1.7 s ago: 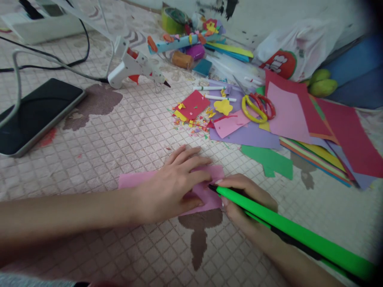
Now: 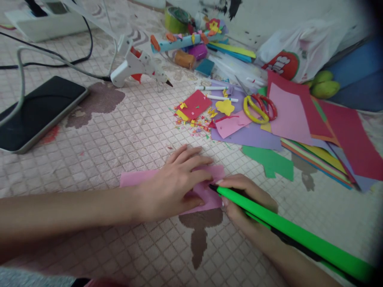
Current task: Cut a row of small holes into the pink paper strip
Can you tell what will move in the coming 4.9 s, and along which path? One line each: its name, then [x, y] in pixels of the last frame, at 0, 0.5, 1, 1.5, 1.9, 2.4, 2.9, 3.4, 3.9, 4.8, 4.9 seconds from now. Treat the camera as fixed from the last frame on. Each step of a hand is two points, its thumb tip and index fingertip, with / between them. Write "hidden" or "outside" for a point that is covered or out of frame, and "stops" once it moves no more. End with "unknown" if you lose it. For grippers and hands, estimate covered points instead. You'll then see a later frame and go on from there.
green and black utility knife: [287, 230] [290, 231] [289, 229] [288, 230] [290, 226] [289, 226] [289, 230] [296, 221] [293, 208] [284, 205] [284, 206]
left hand: [203, 201]/[217, 179] [202, 200]/[217, 179] [203, 201]/[216, 179] [202, 201]/[216, 179] [202, 201]/[215, 180] [202, 200]/[215, 180] [202, 201]/[215, 179] [203, 205]/[222, 183] [208, 235]/[220, 225] [208, 233]/[216, 227] [208, 234]/[217, 226]
right hand: [227, 193]/[219, 188] [226, 193]/[220, 188] [226, 191]/[220, 187] [226, 194]/[220, 189] [227, 190]/[221, 187] [227, 191]/[222, 188] [227, 193]/[220, 190] [236, 192]/[232, 192] [229, 190]/[225, 192] [226, 193]/[219, 190] [225, 192]/[218, 190]

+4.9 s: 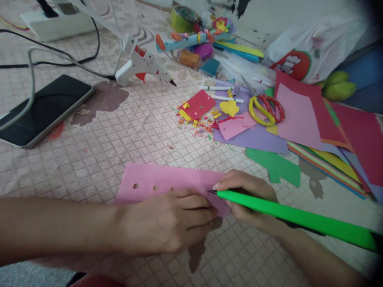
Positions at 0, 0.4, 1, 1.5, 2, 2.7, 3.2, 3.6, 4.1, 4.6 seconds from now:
green and black utility knife: [288, 214] [293, 211] [291, 217] [293, 228] [293, 230] [296, 229] [295, 229] [290, 243] [297, 233] [297, 233]

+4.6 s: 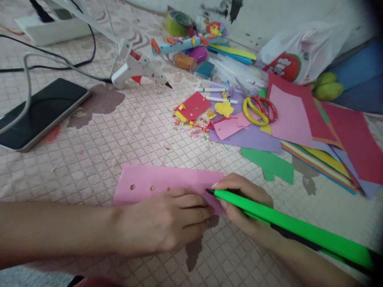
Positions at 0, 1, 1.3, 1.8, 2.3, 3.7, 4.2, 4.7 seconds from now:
green and black utility knife: [287, 227] [290, 224] [290, 229] [299, 207] [294, 195] [305, 206] [313, 213] [301, 208]
pink paper strip with a row of holes: [169, 187] [169, 188] [169, 188] [173, 192] [174, 192] [173, 195] [174, 193] [174, 192]
left hand: [202, 235]/[215, 226] [203, 234]/[217, 226] [203, 236]/[220, 226] [198, 200]/[205, 196] [201, 189]/[199, 196] [185, 160]/[189, 165] [193, 214]/[211, 182] [192, 214]/[208, 182]
right hand: [223, 193]/[217, 193] [225, 194]/[220, 193] [224, 193]/[219, 193] [236, 185]/[234, 178] [238, 179]/[238, 174] [245, 183]/[243, 174] [257, 184]/[253, 166] [249, 181]/[249, 164]

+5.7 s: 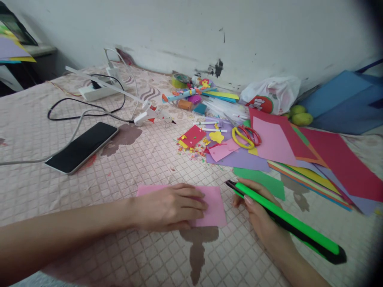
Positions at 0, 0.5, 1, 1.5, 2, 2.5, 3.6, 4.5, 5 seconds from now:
green and black utility knife: [282, 218] [283, 218] [283, 217] [282, 217] [282, 216] [283, 216] [277, 221] [285, 237] [282, 237]
left hand: [195, 230]/[206, 220] [198, 224]/[207, 201] [198, 222]/[201, 212] [195, 214]/[203, 207] [195, 212]/[200, 210] [194, 225]/[203, 216] [211, 233]/[214, 229] [205, 220]/[218, 211] [204, 222]/[220, 211]

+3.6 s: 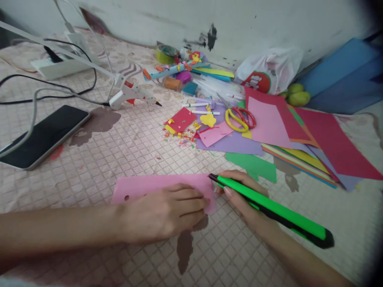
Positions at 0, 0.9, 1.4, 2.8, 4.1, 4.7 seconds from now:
green and black utility knife: [269, 207] [278, 225] [275, 224] [273, 223] [275, 225] [276, 226]
left hand: [199, 224]/[203, 218] [194, 210]/[208, 200] [193, 211]/[210, 199] [193, 210]/[209, 198] [191, 209]/[208, 199] [194, 210]/[210, 196]
right hand: [227, 187]/[221, 178] [225, 194]/[218, 191] stops

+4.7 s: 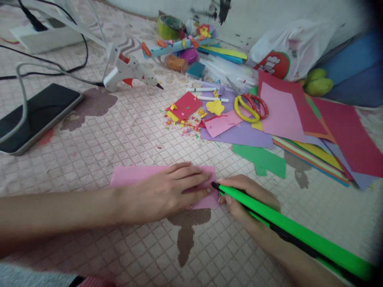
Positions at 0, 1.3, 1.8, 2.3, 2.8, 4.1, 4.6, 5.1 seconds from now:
green and black utility knife: [290, 228] [286, 215] [281, 207] [281, 206] [281, 206] [283, 209] [283, 212] [284, 212]
pink paper strip with a row of holes: [164, 187] [166, 211] stops
left hand: [196, 204]/[214, 190] [187, 203]/[201, 191] [187, 204]/[204, 190] [186, 206]/[203, 190] [186, 206]/[203, 190] [187, 206]/[204, 190] stops
right hand: [231, 192]/[223, 187] [227, 181]/[221, 175] stops

